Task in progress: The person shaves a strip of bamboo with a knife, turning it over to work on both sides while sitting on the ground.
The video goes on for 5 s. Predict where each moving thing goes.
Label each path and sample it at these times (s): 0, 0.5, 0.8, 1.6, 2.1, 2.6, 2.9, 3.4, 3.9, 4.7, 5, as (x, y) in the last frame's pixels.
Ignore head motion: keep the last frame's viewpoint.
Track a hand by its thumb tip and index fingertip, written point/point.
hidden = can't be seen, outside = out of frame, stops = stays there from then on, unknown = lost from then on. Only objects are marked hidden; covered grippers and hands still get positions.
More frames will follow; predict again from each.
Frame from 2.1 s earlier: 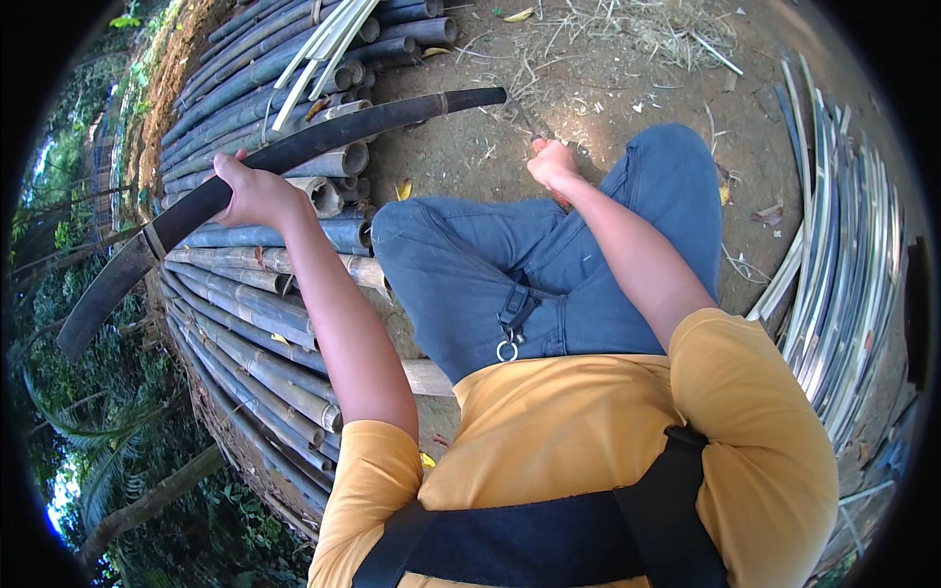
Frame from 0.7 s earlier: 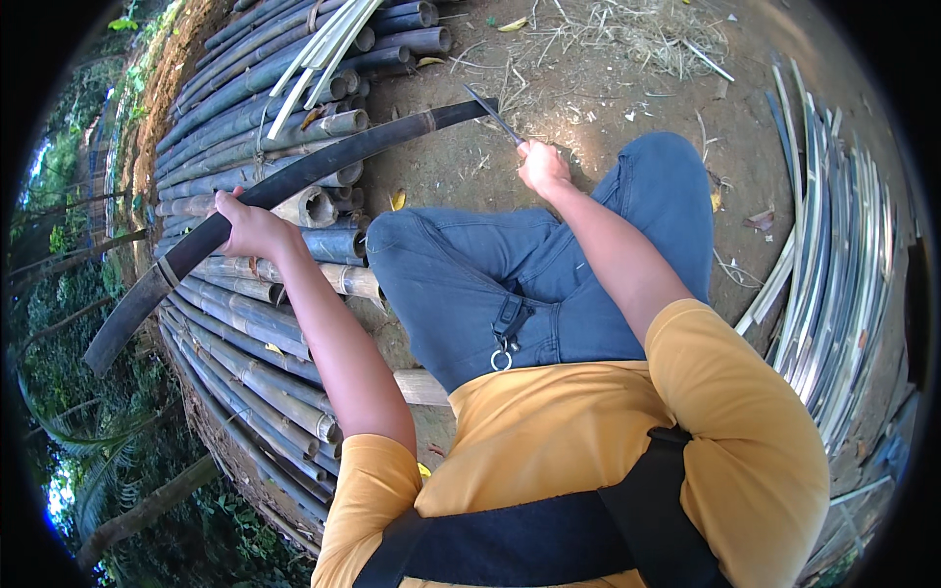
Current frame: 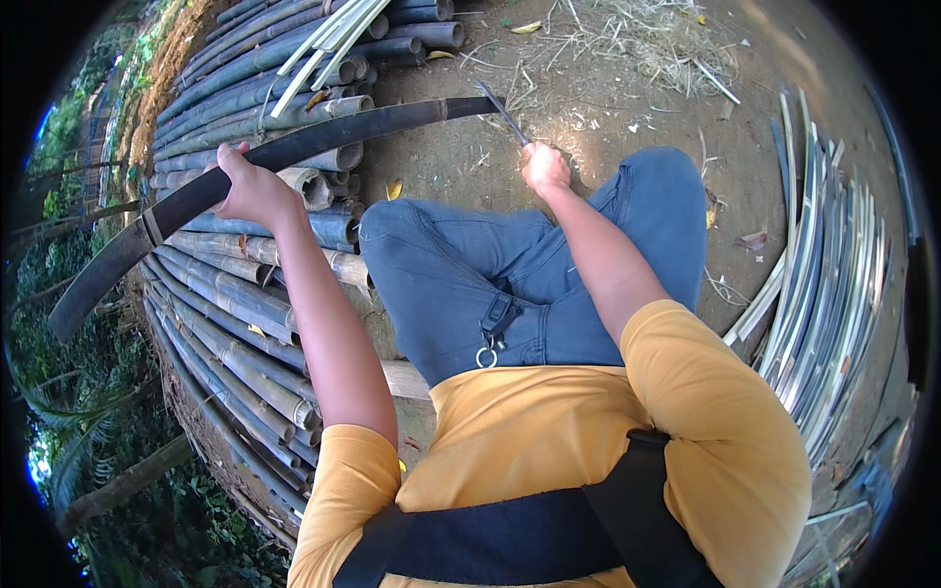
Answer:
long bamboo strip with dark outer skin: (272, 154) (280, 158) (278, 161) (284, 152) (284, 160) (284, 159) (280, 164) (290, 159) (318, 125) (260, 130) (254, 131)
knife with reddish wooden handle: (519, 134) (524, 140) (473, 128) (508, 128) (473, 120) (507, 128) (521, 137) (499, 121) (518, 134) (535, 138) (489, 128)
left hand: (226, 150)/(230, 157) (228, 152)/(236, 156) (225, 157)/(230, 163) (223, 149)/(221, 157) (223, 162)/(221, 169) (223, 159)/(222, 165) (223, 159)/(222, 163) (231, 157)/(237, 159) (256, 109)/(274, 113) (244, 103)/(264, 110) (232, 110)/(243, 116)
right hand: (526, 154)/(531, 156) (526, 156)/(532, 160) (495, 150)/(499, 152) (513, 150)/(515, 150) (500, 146)/(504, 149) (517, 147)/(522, 150) (522, 146)/(525, 151) (511, 149)/(519, 152) (525, 163)/(530, 163) (530, 163)/(536, 163) (503, 169)/(511, 161)

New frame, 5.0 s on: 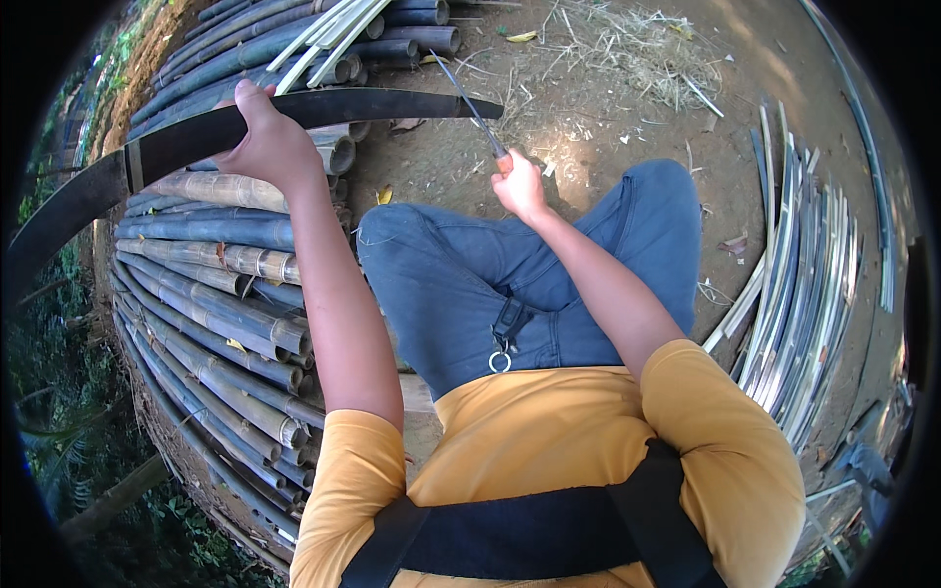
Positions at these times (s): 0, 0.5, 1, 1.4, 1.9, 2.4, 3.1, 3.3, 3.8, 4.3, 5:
long bamboo strip with dark outer skin: (265, 115) (262, 124) (271, 54) (255, 86) (229, 113) (228, 108) (219, 111) (223, 74) (260, 29) (185, 75) (183, 122)
knife with reddish wooden handle: (487, 132) (526, 154) (543, 143) (532, 157) (535, 163) (534, 171) (519, 135) (552, 137) (576, 144) (526, 152) (613, 75)
left hand: (243, 88)/(253, 97) (218, 106)/(221, 112) (232, 58)/(238, 38) (242, 79)/(245, 61) (243, 95)/(244, 81) (243, 94)/(245, 81) (235, 90)/(232, 78) (246, 58)/(240, 47) outside/(284, 11) (113, 94)/(143, 83) (147, 107)/(174, 111)
right hand: (500, 174)/(507, 167) (523, 175)/(530, 174) (533, 172)/(536, 178) (531, 176)/(535, 181) (532, 202)/(548, 186) (529, 210)/(548, 193) (527, 174)/(535, 171) (550, 172)/(557, 173) (556, 165)/(559, 172) (531, 184)/(542, 193) (619, 93)/(628, 110)

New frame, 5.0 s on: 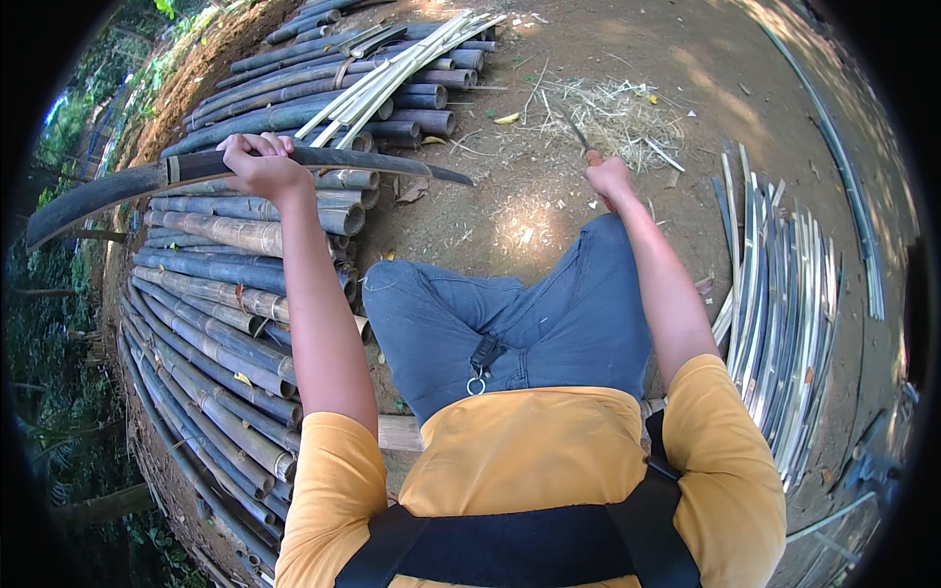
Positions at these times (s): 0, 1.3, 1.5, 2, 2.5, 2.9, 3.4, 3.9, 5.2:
long bamboo strip with dark outer skin: (257, 156) (302, 205) (305, 206) (289, 234) (296, 228) (303, 220) (297, 168) (317, 123) (313, 192)
knife with reddish wooden handle: (585, 146) (489, 216) (500, 224) (500, 223) (499, 224) (516, 233) (519, 232) (533, 225) (522, 210)
left hand: (232, 136)/(252, 146) (301, 183)/(312, 180) (300, 186)/(312, 185) (290, 208)/(305, 212) (290, 207)/(297, 205) (281, 206)/(297, 209) (296, 146)/(293, 154) (357, 108)/(322, 112) (311, 178)/(276, 186)
right hand: (590, 161)/(599, 176) (504, 258)/(512, 250) (506, 262)/(513, 257) (504, 255)/(516, 257) (509, 262)/(513, 257) (507, 261)/(515, 262) (512, 256)/(518, 257) (519, 250)/(524, 252) (523, 230)/(526, 235)

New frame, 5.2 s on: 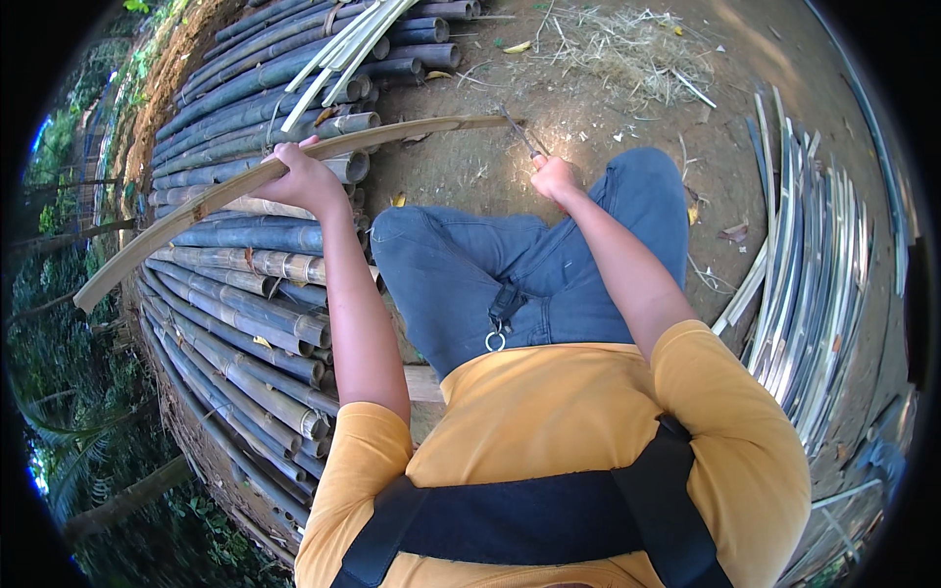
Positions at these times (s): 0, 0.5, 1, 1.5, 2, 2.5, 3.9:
long bamboo strip with dark outer skin: (291, 160) (299, 166) (299, 169) (301, 173) (291, 181) (272, 196) (271, 194)
knife with reddish wooden handle: (529, 147) (529, 149) (539, 142) (522, 151) (538, 151) (472, 145) (424, 159)
left hand: (286, 148)/(251, 163) (279, 162)/(239, 185) (280, 164)/(255, 180) (281, 167)/(254, 184) (286, 167)/(255, 187) (286, 167)/(266, 186) (285, 167)/(267, 179)
right hand: (532, 168)/(536, 174) (530, 168)/(537, 170) (539, 162)/(545, 167) (527, 170)/(534, 172) (544, 171)/(547, 175) (497, 185)/(504, 177) (461, 185)/(468, 189)

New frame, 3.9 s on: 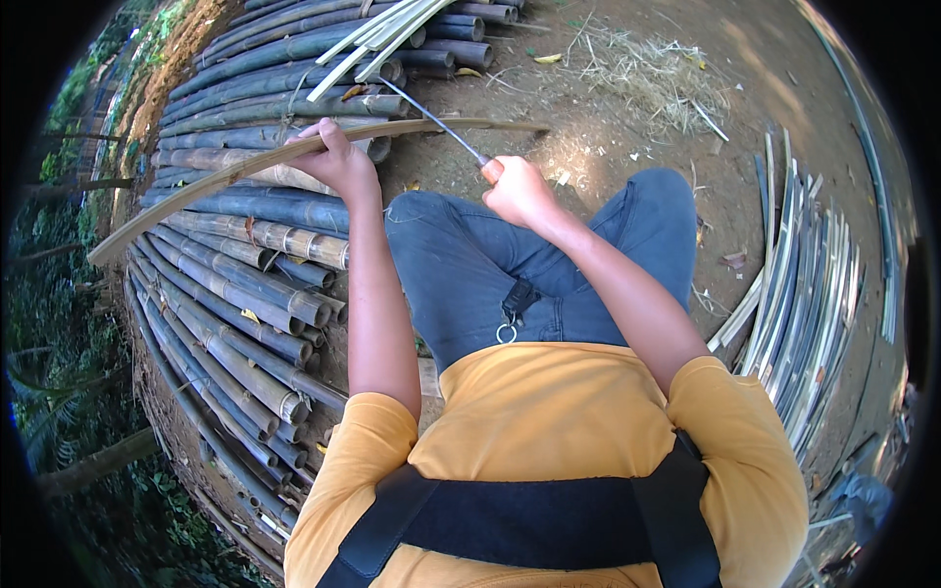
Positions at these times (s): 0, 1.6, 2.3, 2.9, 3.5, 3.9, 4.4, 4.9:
long bamboo strip with dark outer skin: (304, 146) (310, 145) (316, 154) (317, 163) (288, 153) (288, 161) (285, 186) (276, 176)
knife with reddish wooden handle: (462, 143) (485, 146) (569, 166) (567, 162) (578, 142) (590, 135) (547, 183) (545, 190)
left hand: (326, 121)/(303, 131) (313, 127)/(294, 140) (329, 130)/(304, 143) (332, 143)/(313, 149) (300, 130)/(279, 134) (295, 143)/(274, 148) (287, 170)/(269, 179) (297, 152)/(275, 156)
right hand: (495, 173)/(499, 179) (507, 168)/(512, 173) (558, 188)/(560, 193) (557, 181)/(562, 187) (579, 152)/(583, 163) (584, 150)/(587, 159) (539, 216)/(557, 199) (521, 211)/(535, 183)

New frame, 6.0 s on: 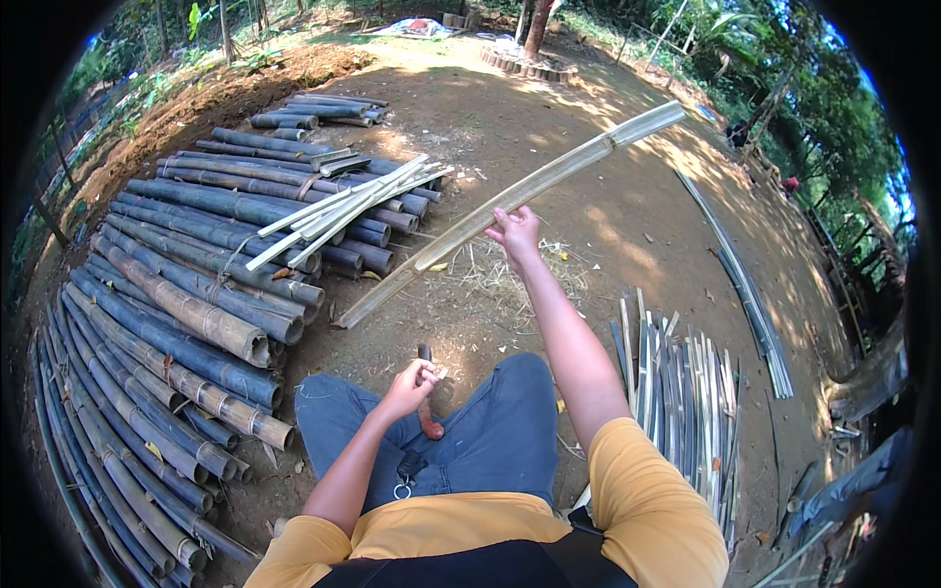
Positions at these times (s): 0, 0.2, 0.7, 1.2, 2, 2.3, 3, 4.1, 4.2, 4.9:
long bamboo strip with dark outer skin: (515, 196) (519, 213) (472, 242) (413, 296) (561, 305) (660, 384) (674, 424) hidden hidden hidden
left hand: (428, 380)/(432, 367) (429, 388)/(433, 379) (397, 344)/(395, 337) (394, 321)/(386, 310) (430, 355)/(434, 349) (412, 362)/(416, 358) (396, 377)/(401, 380) (392, 331)/(392, 313) (364, 322)/(385, 310) (367, 340)/(395, 333)
right hand: (495, 209)/(499, 203) (520, 211)/(524, 209) (511, 238)/(511, 233) (454, 293)/(452, 287) (615, 326)/(614, 322) (673, 395)/(670, 391) (678, 443)/(662, 438) (405, 306)/(392, 293) (387, 328)/(382, 302) (388, 374)/(380, 348)

